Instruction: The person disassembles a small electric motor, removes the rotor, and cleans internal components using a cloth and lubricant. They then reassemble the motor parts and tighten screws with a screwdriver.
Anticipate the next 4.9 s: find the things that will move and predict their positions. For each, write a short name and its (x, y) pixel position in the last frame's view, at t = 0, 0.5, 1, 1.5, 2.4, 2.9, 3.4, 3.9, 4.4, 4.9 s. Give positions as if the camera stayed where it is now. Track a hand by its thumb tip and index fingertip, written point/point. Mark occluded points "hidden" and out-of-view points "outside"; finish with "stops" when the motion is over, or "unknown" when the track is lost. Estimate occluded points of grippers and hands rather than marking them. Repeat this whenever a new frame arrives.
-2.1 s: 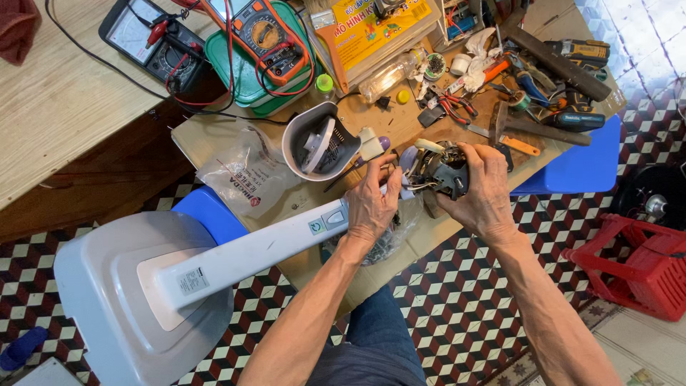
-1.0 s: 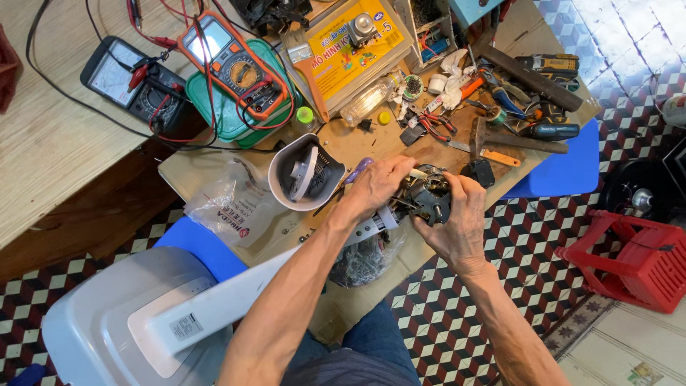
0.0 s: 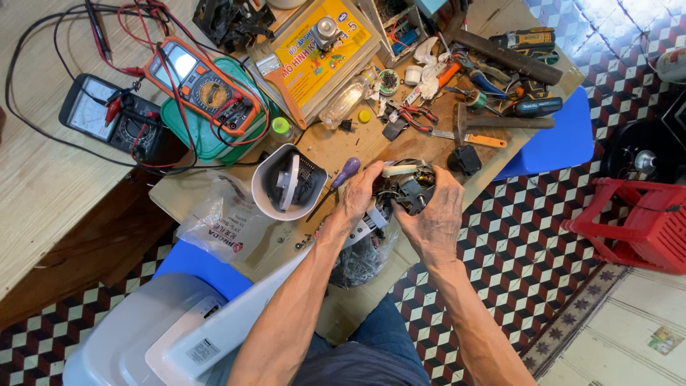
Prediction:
grey-white pedestal fan with exposed motor: (263, 295) (285, 280) (331, 248) (349, 229) (292, 283) (266, 299) (274, 289) (279, 286) (276, 290) (275, 291)
left hand: (378, 173)/(385, 170) (396, 173)/(396, 170) (392, 169)/(391, 164) (392, 171)/(389, 167) (356, 205)/(349, 192) (353, 250)/(349, 223) (377, 228)/(368, 203) (399, 209)/(391, 193) (392, 205)/(393, 185) (393, 208)/(390, 187)
right hand: (396, 203)/(435, 168) (403, 206)/(445, 162) (407, 203)/(460, 163) (415, 205)/(458, 165) (409, 213)/(456, 181) (402, 218)/(448, 183) (402, 212)/(441, 172) (403, 207)/(441, 177) (407, 209)/(442, 177) (409, 213)/(448, 178)

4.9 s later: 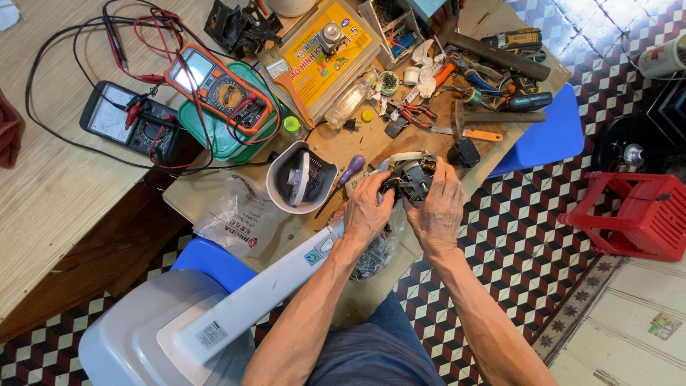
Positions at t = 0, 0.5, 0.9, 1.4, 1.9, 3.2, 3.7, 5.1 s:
grey-white pedestal fan with exposed motor: (281, 279) (282, 282) (284, 282) (291, 274) (303, 275) (325, 250) (328, 243) (302, 257)
left hand: (391, 193)/(387, 173) (391, 192)/(385, 168) (390, 192)/(385, 170) (426, 198)/(398, 144) (428, 174)/(401, 119) (437, 165)/(403, 125) (442, 165)/(411, 119) (433, 184)/(403, 185)
right hand: (407, 197)/(442, 158) (407, 196)/(445, 156) (403, 200)/(444, 160) (470, 250)/(511, 223) (536, 307)/(555, 290) (429, 125)/(424, 140) (439, 129)/(425, 129) (432, 148)/(416, 140)

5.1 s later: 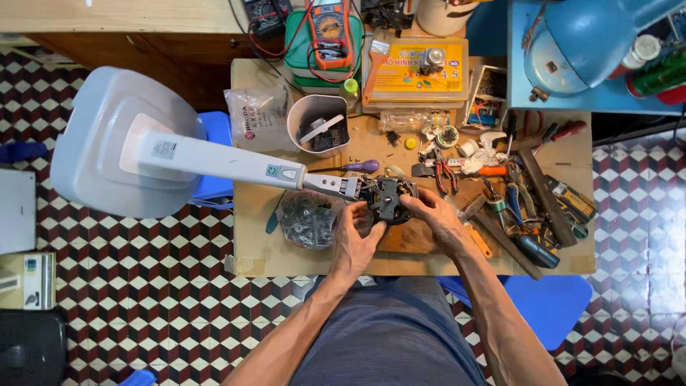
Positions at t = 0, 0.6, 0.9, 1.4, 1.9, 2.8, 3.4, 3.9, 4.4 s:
grey-white pedestal fan with exposed motor: (249, 166) (233, 176) (228, 175) (175, 184) (79, 205) (92, 188) (75, 173) (63, 175) (68, 177)
left hand: (381, 225)/(364, 207) (374, 208)/(361, 198) (372, 175)/(372, 160) (283, 132)/(315, 130) (113, 131)/(198, 125) outside/(43, 84) outside/(12, 60) outside outside
right hand: (405, 200)/(407, 192) (389, 197)/(393, 196) (388, 167)/(401, 169) (305, 120)/(344, 120) (184, 197)/(131, 71) outside outside outside outside

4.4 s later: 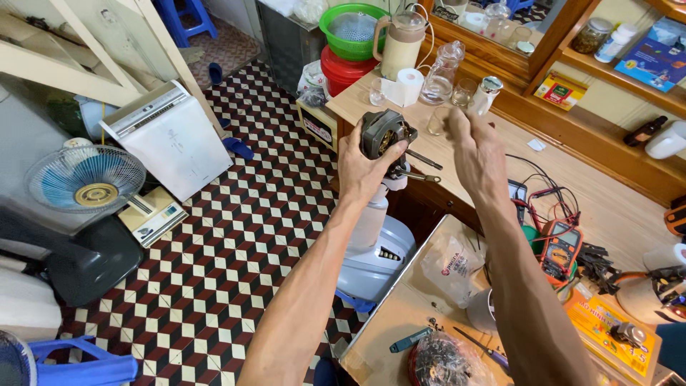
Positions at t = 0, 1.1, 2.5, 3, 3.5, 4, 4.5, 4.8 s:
grey-white pedestal fan with exposed motor: (370, 220) (375, 206) (369, 213) (367, 212) (365, 215) (360, 218) (364, 223) (367, 216)
left hand: (402, 147)/(362, 120) (402, 135)/(358, 101) (408, 142)/(364, 119) (405, 139)/(365, 116) (402, 148)/(366, 124) (381, 171)/(360, 132) (381, 182)/(366, 146) (385, 189)/(379, 148)
right hand: (450, 112)/(443, 115) (426, 158)/(430, 160) (428, 167)/(431, 181) (426, 166)/(430, 180) (434, 170)/(440, 174) (445, 146)/(445, 164) (457, 154)/(451, 167) (466, 161)/(459, 168)

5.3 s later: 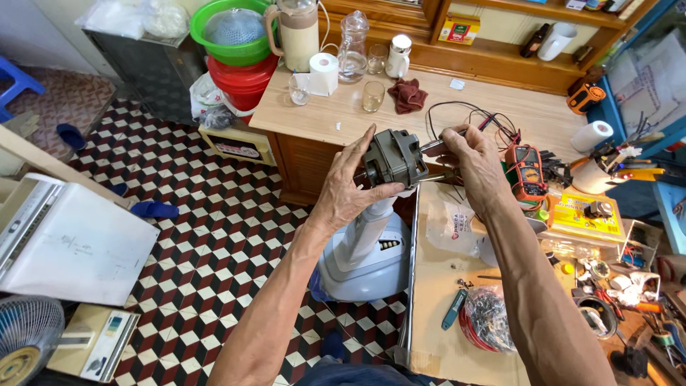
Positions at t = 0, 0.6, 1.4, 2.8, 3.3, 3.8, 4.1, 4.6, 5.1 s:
grey-white pedestal fan with exposed motor: (371, 223) (375, 222) (383, 199) (367, 201) (386, 212) (405, 209) (414, 212) (411, 215) (419, 214)
left hand: (401, 194)/(371, 125) (370, 156)/(372, 126) (372, 79)/(416, 127) (368, 75)/(409, 108) (420, 143)/(357, 125) (409, 134)/(345, 121) (407, 140)/(348, 123) (405, 143)/(352, 126) (411, 147)/(357, 127)
right hand: (448, 131)/(440, 138) (380, 200)/(437, 158) (367, 179)/(436, 141) (366, 175)/(423, 139) (375, 175)/(424, 152) (428, 176)/(432, 164) (448, 134)/(445, 140) (438, 142)/(447, 171) (452, 138)/(456, 170)

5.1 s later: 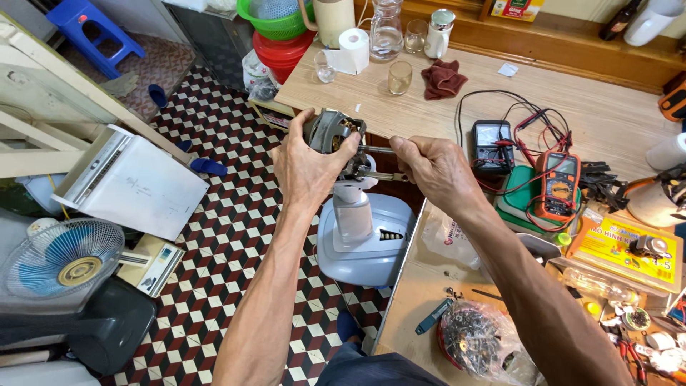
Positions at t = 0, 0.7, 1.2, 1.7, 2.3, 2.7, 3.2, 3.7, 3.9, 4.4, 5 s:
grey-white pedestal fan with exposed motor: (353, 212) (349, 214) (343, 219) (340, 219) (344, 225) (326, 225) (324, 217) (341, 221) (357, 224) (398, 264) (430, 288)
left hand: (357, 141)/(311, 112) (361, 141)/(312, 111) (358, 143)/(314, 114) (354, 138)/(307, 113) (349, 142)/(280, 109) (359, 183)/(290, 97) (322, 182)/(316, 105) (335, 220)/(379, 211) (347, 218)/(375, 214) (405, 261)/(427, 275) (438, 282)/(444, 292)
right hand: (396, 138)/(404, 173) (398, 152)/(410, 149) (403, 162)/(410, 155) (398, 137)/(407, 164) (320, 145)/(364, 117) (327, 160)/(373, 121) (333, 157)/(378, 119) (332, 188)/(377, 147) (362, 210)/(415, 177) outside outside

